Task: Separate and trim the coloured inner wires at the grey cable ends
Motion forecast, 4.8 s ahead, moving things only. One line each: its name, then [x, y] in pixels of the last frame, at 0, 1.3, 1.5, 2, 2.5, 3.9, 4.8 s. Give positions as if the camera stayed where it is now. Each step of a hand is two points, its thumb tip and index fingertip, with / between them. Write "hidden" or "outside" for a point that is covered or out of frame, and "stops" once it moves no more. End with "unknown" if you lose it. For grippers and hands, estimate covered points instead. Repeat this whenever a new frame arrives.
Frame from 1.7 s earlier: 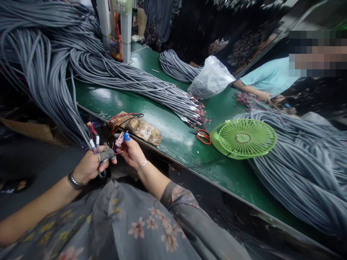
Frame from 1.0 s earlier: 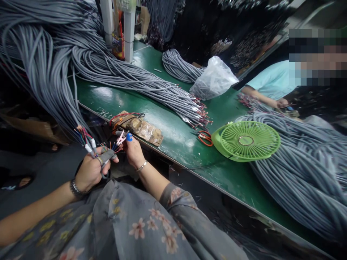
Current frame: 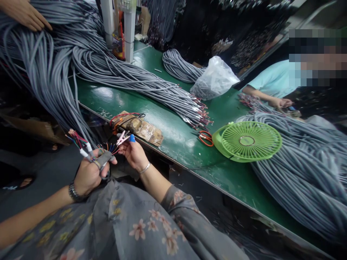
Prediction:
bunch of grey cables with coloured wire ends: [91, 155] [92, 154] [94, 152] [93, 156] [108, 162] [92, 158] [99, 149]
left hand: [115, 154]/[111, 159] [114, 152]/[111, 157] [115, 150]/[111, 155] [114, 154]/[110, 160] [124, 165]/[117, 174] [115, 155]/[109, 163] [119, 153]/[117, 156]
right hand: [125, 129]/[119, 140] [123, 130]/[118, 139] [121, 129]/[118, 137] [120, 133]/[115, 147] [110, 162]/[119, 160] [109, 150]/[118, 155] [124, 128]/[119, 140]

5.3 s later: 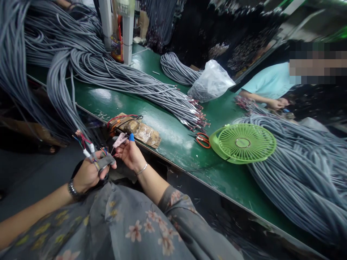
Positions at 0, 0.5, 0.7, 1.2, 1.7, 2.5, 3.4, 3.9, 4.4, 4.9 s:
bunch of grey cables with coloured wire ends: [93, 156] [89, 155] [91, 155] [90, 162] [83, 161] [93, 155] [92, 150] [86, 158] [95, 154] [97, 155]
left hand: [116, 157]/[113, 163] [112, 155]/[110, 159] [113, 155]/[111, 159] [111, 154]/[109, 165] [106, 158]/[106, 163] [114, 154]/[108, 163] [114, 151]/[111, 158] [108, 155]/[109, 161] [110, 153]/[108, 160] [111, 156]/[108, 162]
right hand: [122, 129]/[117, 142] [122, 132]/[118, 143] [120, 129]/[116, 138] [125, 143]/[120, 147] [122, 132]/[117, 143] [119, 130]/[117, 140] [119, 129]/[115, 137] [122, 129]/[115, 139] stops

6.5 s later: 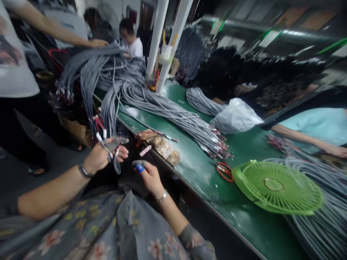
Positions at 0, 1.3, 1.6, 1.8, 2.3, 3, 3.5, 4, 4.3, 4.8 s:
bunch of grey cables with coloured wire ends: [106, 146] hidden [107, 157] [102, 165] [122, 171] [119, 182] [114, 199] [121, 157] [117, 156] [96, 157]
single grey cable with white sleeve: [138, 122] [138, 122] [148, 127] [147, 127] [123, 140] [121, 146] [122, 155] [122, 138] hidden hidden
right hand: [134, 166]/[131, 169] [146, 144]/[141, 141] [178, 142]/[172, 140] [181, 135]/[177, 135] [146, 179]/[137, 181] [126, 184]/[132, 186] [131, 204]/[135, 203] [132, 163]/[135, 167] [127, 167]/[131, 169] [116, 153]/[120, 145]

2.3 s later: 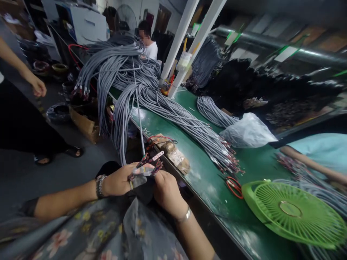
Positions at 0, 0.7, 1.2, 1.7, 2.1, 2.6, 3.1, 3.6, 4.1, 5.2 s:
bunch of grey cables with coloured wire ends: [136, 172] [130, 182] [127, 200] [133, 157] [130, 156] [111, 154] [100, 156] [104, 157] [137, 176] [134, 163]
single grey cable with white sleeve: [142, 141] [137, 147] [142, 156] [139, 138] hidden hidden hidden hidden hidden hidden
single grey cable with white sleeve: hidden hidden hidden hidden hidden [127, 135] [127, 130] [135, 137] [141, 157] [140, 170]
left hand: [149, 182]/[154, 176] [134, 184]/[131, 184] [138, 202]/[127, 203] [146, 166]/[139, 172] [143, 165]/[135, 170] [121, 159]/[118, 169] [109, 161]/[107, 172] [114, 163]/[109, 174] [149, 186]/[153, 182] [146, 175]/[139, 178]
right hand: [158, 183]/[149, 184] [138, 185]/[143, 188] [148, 209]/[149, 207] [145, 165]/[146, 169] [136, 167]/[139, 170] [124, 151]/[128, 143] [120, 148]/[121, 145] [137, 155]/[137, 156] [157, 211]/[153, 202] [143, 163]/[146, 167]

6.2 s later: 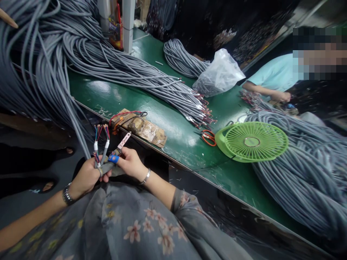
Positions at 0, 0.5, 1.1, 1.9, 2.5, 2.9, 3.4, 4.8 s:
bunch of grey cables with coloured wire ends: [100, 160] [105, 162] [93, 160] [89, 158] [99, 154] [104, 147] [107, 145] [94, 157]
left hand: [114, 167]/[108, 169] [118, 170]/[110, 173] [114, 161]/[107, 164] [111, 161]/[103, 167] [115, 160]/[110, 166] [114, 152]/[111, 161] [116, 154]/[114, 159] [118, 159]/[109, 163]
right hand: [102, 159]/[112, 158] [103, 162]/[113, 161] [107, 159]/[116, 160] [105, 167]/[117, 164] [127, 132]/[121, 145] [126, 130]/[122, 141] [126, 127]/[121, 138] [124, 130]/[122, 140]

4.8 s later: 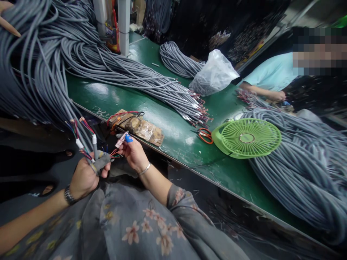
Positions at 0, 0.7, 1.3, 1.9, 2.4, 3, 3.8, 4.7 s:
bunch of grey cables with coloured wire ends: [92, 156] [96, 154] [99, 154] [104, 161] [97, 158] [97, 157] [92, 158] [100, 146]
left hand: [115, 158]/[107, 161] [117, 154]/[109, 158] [119, 155]/[111, 160] [122, 167]/[114, 171] [115, 162]/[110, 162] [116, 161]/[108, 161] [113, 161]/[106, 161] [115, 150]/[111, 157]
right hand: [122, 130]/[120, 140] [121, 131]/[119, 137] [122, 130]/[117, 136] [110, 159]/[116, 159] [110, 154]/[119, 158] [105, 159]/[114, 156] [107, 156]/[116, 160] [122, 126]/[119, 139]

